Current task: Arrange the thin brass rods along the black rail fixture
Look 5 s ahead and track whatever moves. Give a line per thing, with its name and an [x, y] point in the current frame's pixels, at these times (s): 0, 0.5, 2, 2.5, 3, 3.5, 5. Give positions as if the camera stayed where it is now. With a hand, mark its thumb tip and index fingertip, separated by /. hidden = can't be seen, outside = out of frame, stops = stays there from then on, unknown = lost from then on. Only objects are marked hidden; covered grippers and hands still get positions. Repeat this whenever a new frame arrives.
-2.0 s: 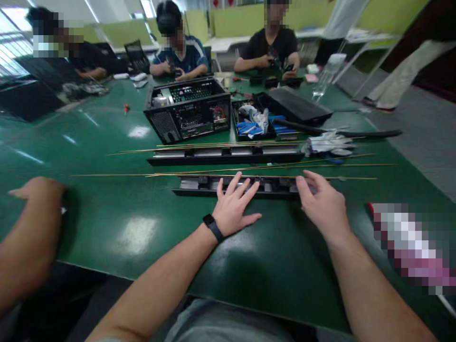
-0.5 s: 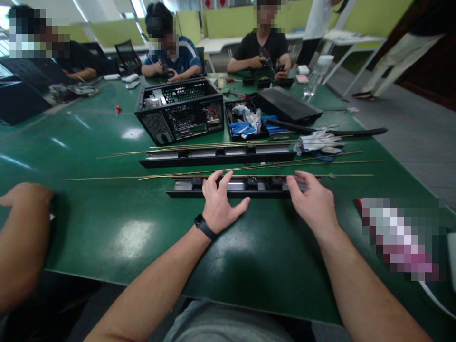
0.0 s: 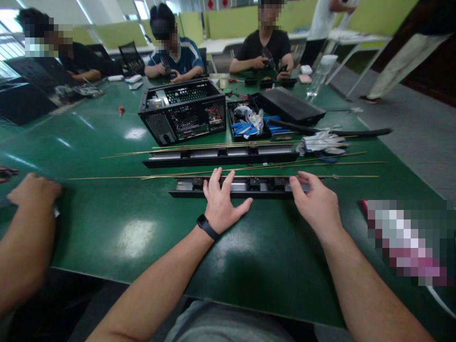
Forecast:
thin brass rod: [223, 177] [226, 176] [247, 177] [258, 177] [272, 177] [277, 178] [297, 178]
right hand: [291, 178]/[294, 174] [290, 178]/[294, 174] [296, 176]/[299, 173] [301, 175]/[304, 175] [310, 173]/[311, 176] [306, 173]/[307, 177] [309, 175]/[311, 178]

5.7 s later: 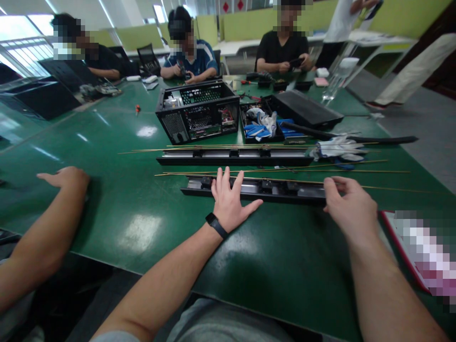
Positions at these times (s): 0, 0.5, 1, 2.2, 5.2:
thin brass rod: [317, 183] [323, 184] [333, 185] [347, 186] hidden
left hand: [257, 200]/[242, 172] [257, 200]/[242, 173] [256, 199]/[242, 173] [256, 201]/[245, 175] [235, 190]/[241, 174]
right hand: [325, 180]/[327, 182] [327, 181]/[326, 185] [334, 181]/[334, 185] [344, 182]/[350, 186] unknown

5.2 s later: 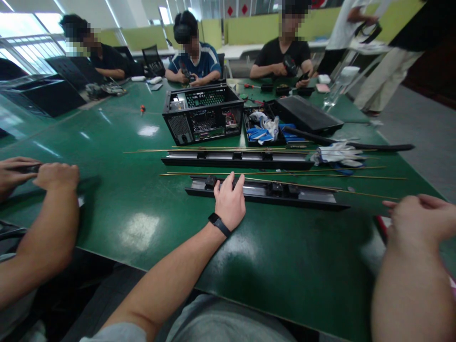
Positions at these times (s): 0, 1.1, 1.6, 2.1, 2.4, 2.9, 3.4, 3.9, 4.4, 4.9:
thin brass rod: hidden [428, 202] [425, 187] [422, 169] [329, 155] [255, 176] [241, 166] [253, 164] [267, 173] [270, 177]

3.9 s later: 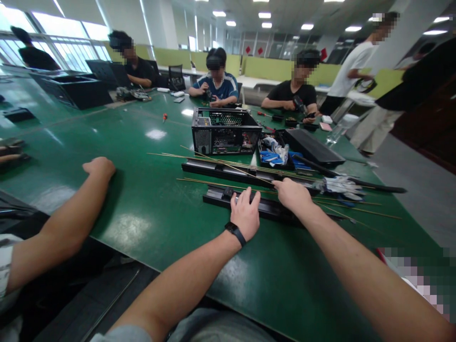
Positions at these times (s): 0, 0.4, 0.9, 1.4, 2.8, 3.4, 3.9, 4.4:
thin brass rod: [267, 183] [279, 193] [282, 198] [282, 198] hidden hidden hidden hidden
black rail fixture with four blocks: [266, 207] [266, 207] [266, 207] [265, 210] [268, 199] [270, 196] stops
black rail fixture with brass rods: [252, 176] [252, 176] [252, 176] [252, 177] [261, 179] [258, 194] [260, 211] [258, 221]
left hand: [253, 206]/[258, 193] [253, 206]/[259, 193] [253, 207]/[259, 194] [267, 216]/[262, 200] [261, 200]/[259, 195] [259, 193]/[261, 178] [245, 246]/[247, 223] [249, 254]/[251, 235]
right hand: [277, 186]/[271, 184] [262, 189]/[259, 188] [261, 177]/[269, 163] [260, 186]/[264, 173] [288, 195]/[295, 175] [288, 213]/[295, 193] [280, 227]/[286, 206] [275, 232]/[278, 213]

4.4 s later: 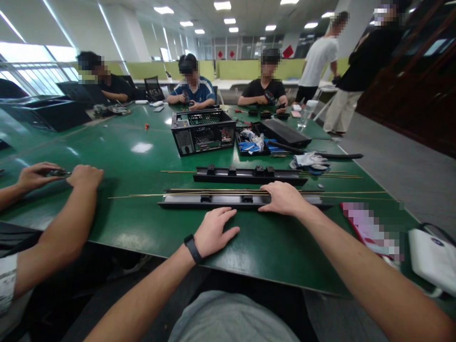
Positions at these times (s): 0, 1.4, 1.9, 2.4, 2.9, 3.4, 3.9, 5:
black rail fixture with brass rods: [242, 200] [247, 199] [247, 193] [250, 193] stops
thin brass rod: hidden [255, 192] [252, 188] [257, 189] [263, 187] [264, 187] [265, 186] [258, 190]
left hand: [237, 228]/[237, 213] [248, 200]/[248, 192] [249, 193]/[250, 186] [252, 192]/[253, 184] [254, 192]/[256, 185] [254, 192]/[257, 183] [253, 190]/[256, 182] [249, 199]/[252, 188]
right hand: [259, 208]/[260, 192] [307, 183]/[307, 178] [320, 186]/[323, 185] [313, 187]/[322, 188] [310, 187]/[321, 187] [311, 188]/[322, 187] [311, 187]/[320, 186] [308, 187]/[319, 190]

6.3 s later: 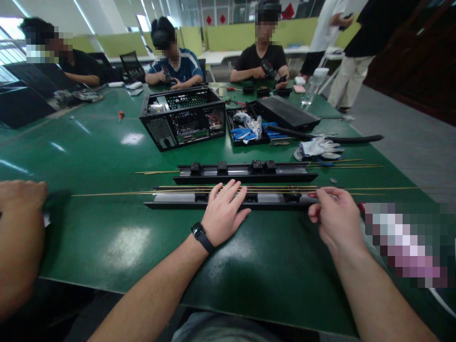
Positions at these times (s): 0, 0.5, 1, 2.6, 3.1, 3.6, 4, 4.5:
thin brass rod: [244, 192] [255, 191] [259, 190] [250, 191] [247, 191] [245, 191] [234, 192] [229, 192]
left hand: [244, 207]/[248, 190] [235, 206]/[238, 189] [215, 198]/[211, 184] [204, 195]/[204, 187] stops
right hand: [311, 182]/[323, 190] [310, 186]/[324, 189] [325, 193]/[331, 189] [323, 190]/[330, 190] unknown

